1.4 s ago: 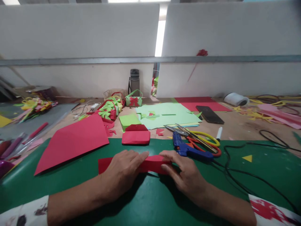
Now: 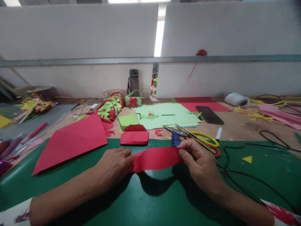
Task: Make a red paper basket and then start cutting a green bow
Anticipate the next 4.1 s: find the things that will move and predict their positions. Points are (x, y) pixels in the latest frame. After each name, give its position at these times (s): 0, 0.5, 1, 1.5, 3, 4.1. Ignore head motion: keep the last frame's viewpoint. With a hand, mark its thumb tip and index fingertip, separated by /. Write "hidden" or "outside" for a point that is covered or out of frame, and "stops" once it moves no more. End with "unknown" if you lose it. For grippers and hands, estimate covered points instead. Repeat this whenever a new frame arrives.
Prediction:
red paper strip (folded narrow): (158, 159) (157, 153) (149, 174) (144, 177) (142, 179) (152, 183)
red paper strip (flat): (132, 164) (117, 151) (111, 151) stops
left hand: (132, 166)/(127, 168) (112, 146)/(108, 157) (138, 171)/(137, 177) (135, 182)/(137, 182) unknown
right hand: (180, 148)/(179, 152) (180, 150)/(178, 152) (174, 173)/(168, 178) (169, 171)/(163, 178) (158, 182)/(155, 180) (163, 173)/(161, 170)

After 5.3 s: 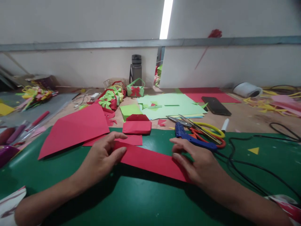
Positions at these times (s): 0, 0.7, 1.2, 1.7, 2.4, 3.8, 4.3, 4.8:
red paper strip (folded narrow): (150, 161) (147, 163) (147, 163) (148, 162) (144, 166) stops
left hand: (126, 147)/(127, 142) (124, 151)/(128, 148) (131, 163)/(132, 169) (128, 162)/(125, 172) (119, 162)/(112, 173) (122, 169)/(118, 178) (122, 165)/(117, 176) (122, 164)/(116, 174)
right hand: (176, 153)/(169, 145) (166, 162)/(164, 169) (164, 165)/(164, 176) (168, 161)/(171, 171) (169, 162)/(175, 174) (162, 164)/(170, 175) stops

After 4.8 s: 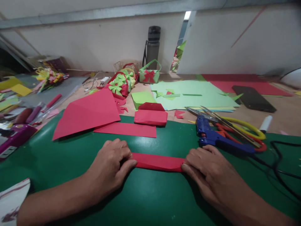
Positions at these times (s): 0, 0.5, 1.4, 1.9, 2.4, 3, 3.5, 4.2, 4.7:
left hand: (135, 157)/(128, 167) (135, 157)/(127, 167) (130, 160)/(127, 167) (129, 157)/(125, 167) (130, 157)/(125, 166) (131, 157)/(125, 167) (131, 157)/(126, 165) (138, 165)/(165, 168) (124, 164)/(142, 162)
right hand: (184, 162)/(190, 176) (184, 161)/(190, 176) (184, 161)/(188, 174) (184, 161)/(189, 175) (183, 161)/(189, 175) (184, 160)/(190, 175) (183, 161)/(190, 175) (180, 174)/(165, 169) (186, 176)/(173, 171)

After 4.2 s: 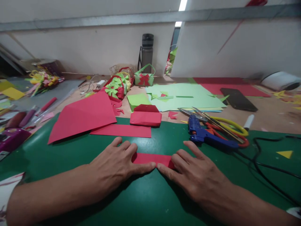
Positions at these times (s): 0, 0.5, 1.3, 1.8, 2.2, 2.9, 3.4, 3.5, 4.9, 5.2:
red paper strip (folded narrow): (152, 161) (149, 161) (157, 162) (160, 162) (159, 161) (162, 162) (164, 162) (164, 162) (162, 162) (164, 160)
left hand: (134, 164)/(159, 165) (120, 164)/(137, 161) (169, 208)/(168, 179) (172, 216)/(172, 174) (172, 224)/(174, 170) outside/(181, 169) outside/(185, 169) outside/(186, 169) (155, 169)/(153, 166) (149, 164)/(149, 167)
right hand: (173, 170)/(159, 166) (177, 171)/(166, 168) (190, 163)/(175, 158) (186, 168)/(190, 175) (191, 161)/(198, 173) (199, 164)/(202, 172) (210, 166)/(202, 170) (211, 171)/(195, 169) (192, 172)/(179, 163) (193, 169)/(179, 161)

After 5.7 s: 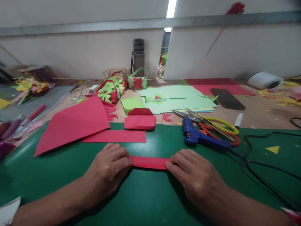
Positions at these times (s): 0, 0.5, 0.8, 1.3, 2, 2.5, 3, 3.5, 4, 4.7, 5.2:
red paper strip (folded narrow): (150, 163) (148, 160) (148, 160) (148, 159) (148, 160) (152, 160) (146, 161) (150, 163) (153, 164) (155, 164) (168, 168)
left hand: (130, 161)/(133, 168) (128, 157)/(126, 166) (128, 155)/(125, 163) (128, 153)/(123, 162) (128, 153)/(125, 158) (135, 161)/(155, 158) (124, 164)/(139, 157) (144, 185)/(150, 168) outside/(163, 172) (191, 224)/(169, 166) outside/(183, 169)
right hand: (176, 166)/(167, 170) (170, 158)/(174, 170) (170, 154)/(173, 168) (170, 154)/(174, 166) (170, 156)/(173, 166) (171, 159)/(161, 158) (167, 164)/(160, 160) (165, 161)/(156, 162) (179, 159)/(181, 166) (191, 158)/(194, 166) (213, 164)/(208, 167)

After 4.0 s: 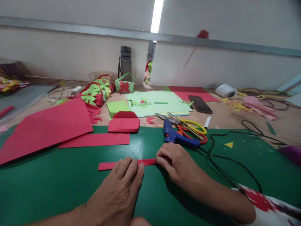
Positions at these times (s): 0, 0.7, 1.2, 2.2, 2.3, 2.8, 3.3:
red paper strip (folded narrow): (135, 164) (136, 164) (148, 166) (143, 167) (143, 168) (146, 164) (143, 155)
left hand: outside/(144, 171) (164, 215)/(150, 164) (176, 222)/(160, 166) (112, 215)/(114, 174) (114, 211)/(114, 174) (132, 172)/(133, 165) unknown
right hand: (158, 157)/(159, 163) (168, 156)/(170, 163) (184, 159)/(181, 163) (192, 167)/(180, 160) (185, 168)/(175, 158) (165, 161)/(161, 164) (152, 160)/(148, 165)

